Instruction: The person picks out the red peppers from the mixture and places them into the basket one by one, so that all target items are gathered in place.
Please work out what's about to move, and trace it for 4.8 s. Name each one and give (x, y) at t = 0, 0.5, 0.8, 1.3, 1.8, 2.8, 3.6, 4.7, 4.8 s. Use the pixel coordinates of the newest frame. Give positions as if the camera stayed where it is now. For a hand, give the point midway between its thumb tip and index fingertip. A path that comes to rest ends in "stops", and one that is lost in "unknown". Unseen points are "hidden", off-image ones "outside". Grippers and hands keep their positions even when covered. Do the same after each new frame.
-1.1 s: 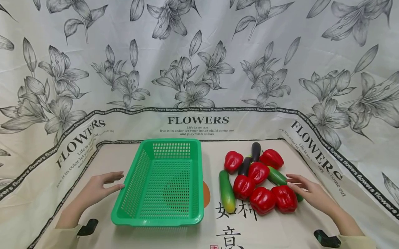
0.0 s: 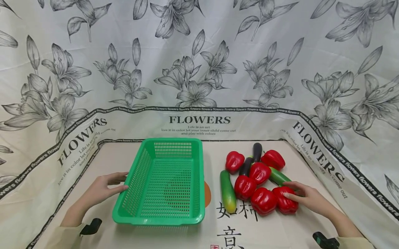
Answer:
red bell pepper: (286, 200) (286, 200) (286, 200) (285, 199) (286, 200) (284, 198) (286, 187) (274, 170) (272, 168)
right hand: (289, 189) (287, 190) (287, 190) (287, 191) (287, 193) (287, 191) (289, 180) (278, 165) (275, 163)

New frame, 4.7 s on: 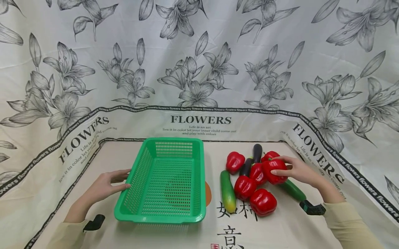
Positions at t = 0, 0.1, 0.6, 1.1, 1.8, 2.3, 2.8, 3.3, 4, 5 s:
red bell pepper: (275, 170) (273, 169) (258, 164) (244, 159) (226, 155) (213, 152) (200, 149) (188, 148) (177, 149) (166, 155)
right hand: (279, 165) (276, 163) (262, 159) (248, 155) (229, 150) (217, 147) (204, 144) (193, 143) (182, 145) (171, 151)

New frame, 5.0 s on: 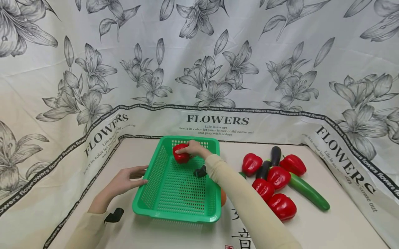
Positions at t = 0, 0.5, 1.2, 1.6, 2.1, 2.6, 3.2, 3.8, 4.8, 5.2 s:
red bell pepper: (182, 154) (178, 156) (175, 159) stops
right hand: (187, 150) (184, 152) (181, 156) (183, 155) (182, 156) (185, 155) (188, 152) (194, 147) (221, 151) (239, 154)

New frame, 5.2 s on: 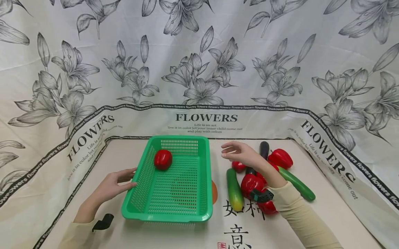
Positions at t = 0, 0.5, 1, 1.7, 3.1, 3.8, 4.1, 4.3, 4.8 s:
red bell pepper: (268, 204) (268, 204) (268, 204) (268, 204) (271, 204) (273, 203) (275, 202) (277, 199) (277, 190)
right hand: (228, 151) (251, 158) (269, 168) (282, 188) (280, 196) (280, 196) (283, 195) (286, 192) (285, 182)

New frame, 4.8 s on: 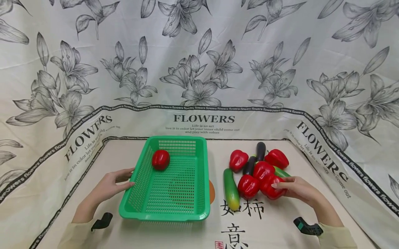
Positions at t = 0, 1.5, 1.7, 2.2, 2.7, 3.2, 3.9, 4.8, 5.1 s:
red bell pepper: (272, 187) (233, 159) (226, 157) (210, 152) (196, 150) (189, 150) (182, 153) (178, 158) (178, 159)
right hand: (281, 182) (241, 154) (234, 152) (217, 148) (203, 146) (195, 146) (187, 149) (185, 153) (184, 154)

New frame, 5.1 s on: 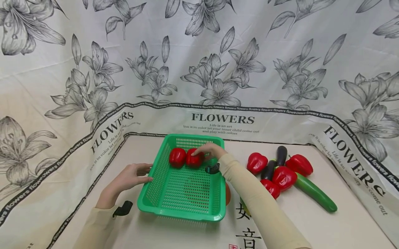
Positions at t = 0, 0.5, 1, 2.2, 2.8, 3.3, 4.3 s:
right hand: (200, 153) (203, 154) (201, 154) (201, 155) (201, 150) (204, 143) (224, 139)

